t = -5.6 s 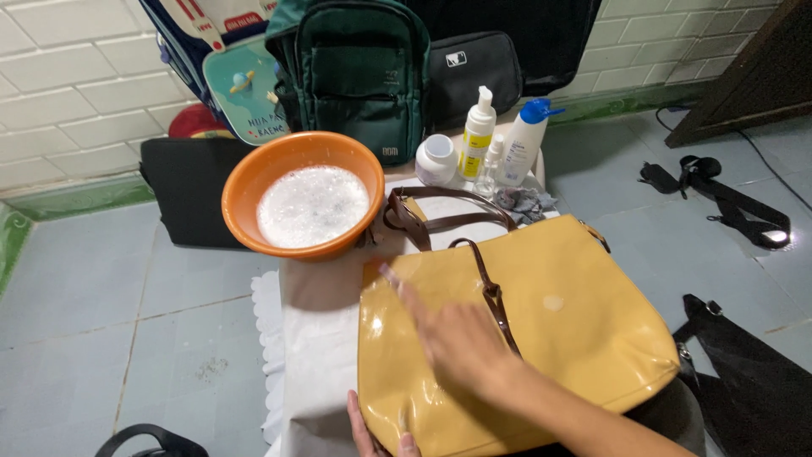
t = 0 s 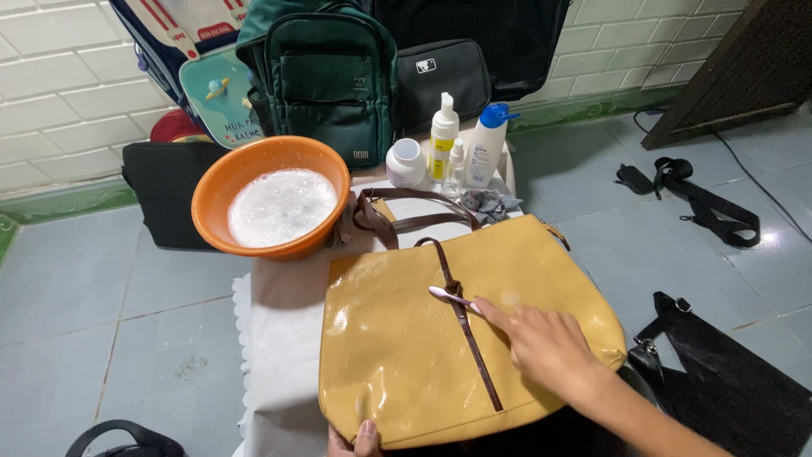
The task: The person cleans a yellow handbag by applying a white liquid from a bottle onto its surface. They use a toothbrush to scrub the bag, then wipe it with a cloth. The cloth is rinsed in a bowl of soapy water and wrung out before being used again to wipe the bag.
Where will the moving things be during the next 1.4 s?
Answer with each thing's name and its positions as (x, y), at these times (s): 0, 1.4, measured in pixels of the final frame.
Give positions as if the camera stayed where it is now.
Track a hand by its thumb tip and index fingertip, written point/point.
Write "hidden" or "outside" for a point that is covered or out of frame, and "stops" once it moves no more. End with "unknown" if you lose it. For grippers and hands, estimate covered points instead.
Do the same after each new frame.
pink and white toothbrush: (457, 300) (383, 377)
left hand: (368, 425)/(346, 401) (350, 436)/(339, 406)
right hand: (526, 331)/(478, 299) (445, 421)/(374, 369)

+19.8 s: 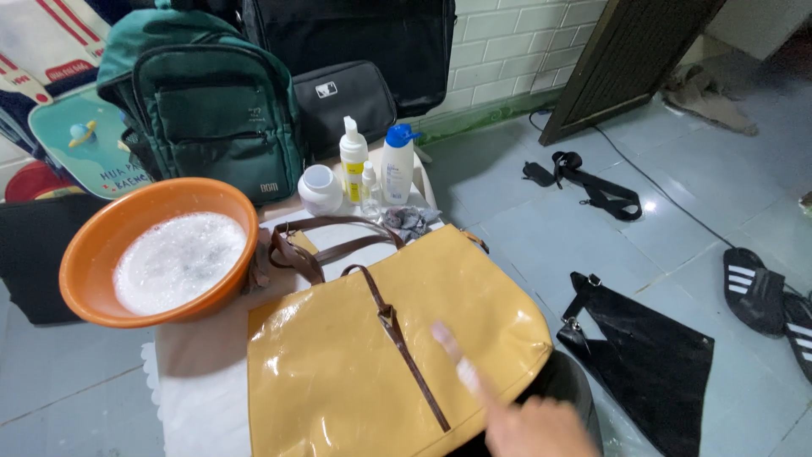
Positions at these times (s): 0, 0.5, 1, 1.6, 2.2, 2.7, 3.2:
pink and white toothbrush: (461, 362) (477, 416) (468, 351) (438, 333) (453, 345) (499, 306) (499, 299)
yellow handbag with brown straps: hidden hidden (388, 353) (380, 364) (377, 370) (372, 372) (367, 374)
right hand: (500, 432)/(460, 353) (536, 422)/(513, 356) (518, 359)/(500, 353) (467, 325)/(472, 328) (509, 334)/(494, 358) (547, 289)/(534, 313) (535, 291)/(528, 301)

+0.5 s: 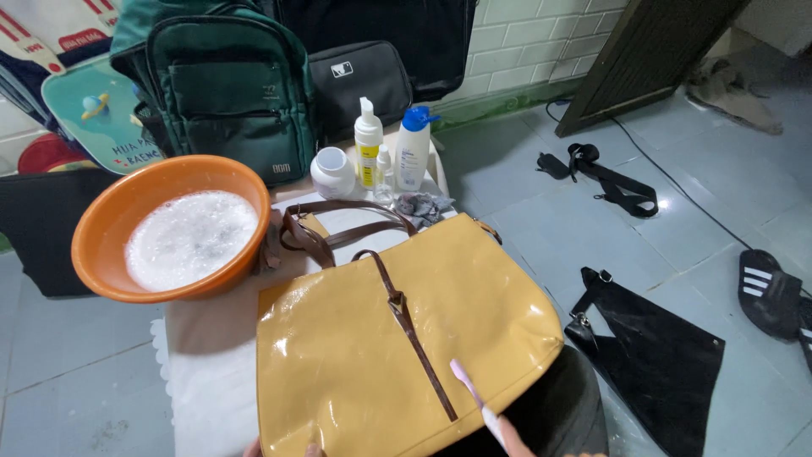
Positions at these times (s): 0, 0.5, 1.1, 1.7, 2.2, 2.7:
pink and white toothbrush: (480, 401) (473, 336) (443, 317) (458, 329) (506, 292) (506, 285)
yellow handbag with brown straps: hidden (390, 336) (382, 346) (380, 351) (374, 353) (369, 355)
right hand: (539, 410)/(518, 343) (524, 346)/(506, 339) (473, 311)/(478, 313) (515, 321)/(499, 344) (556, 277)/(542, 300) (544, 278)/(535, 289)

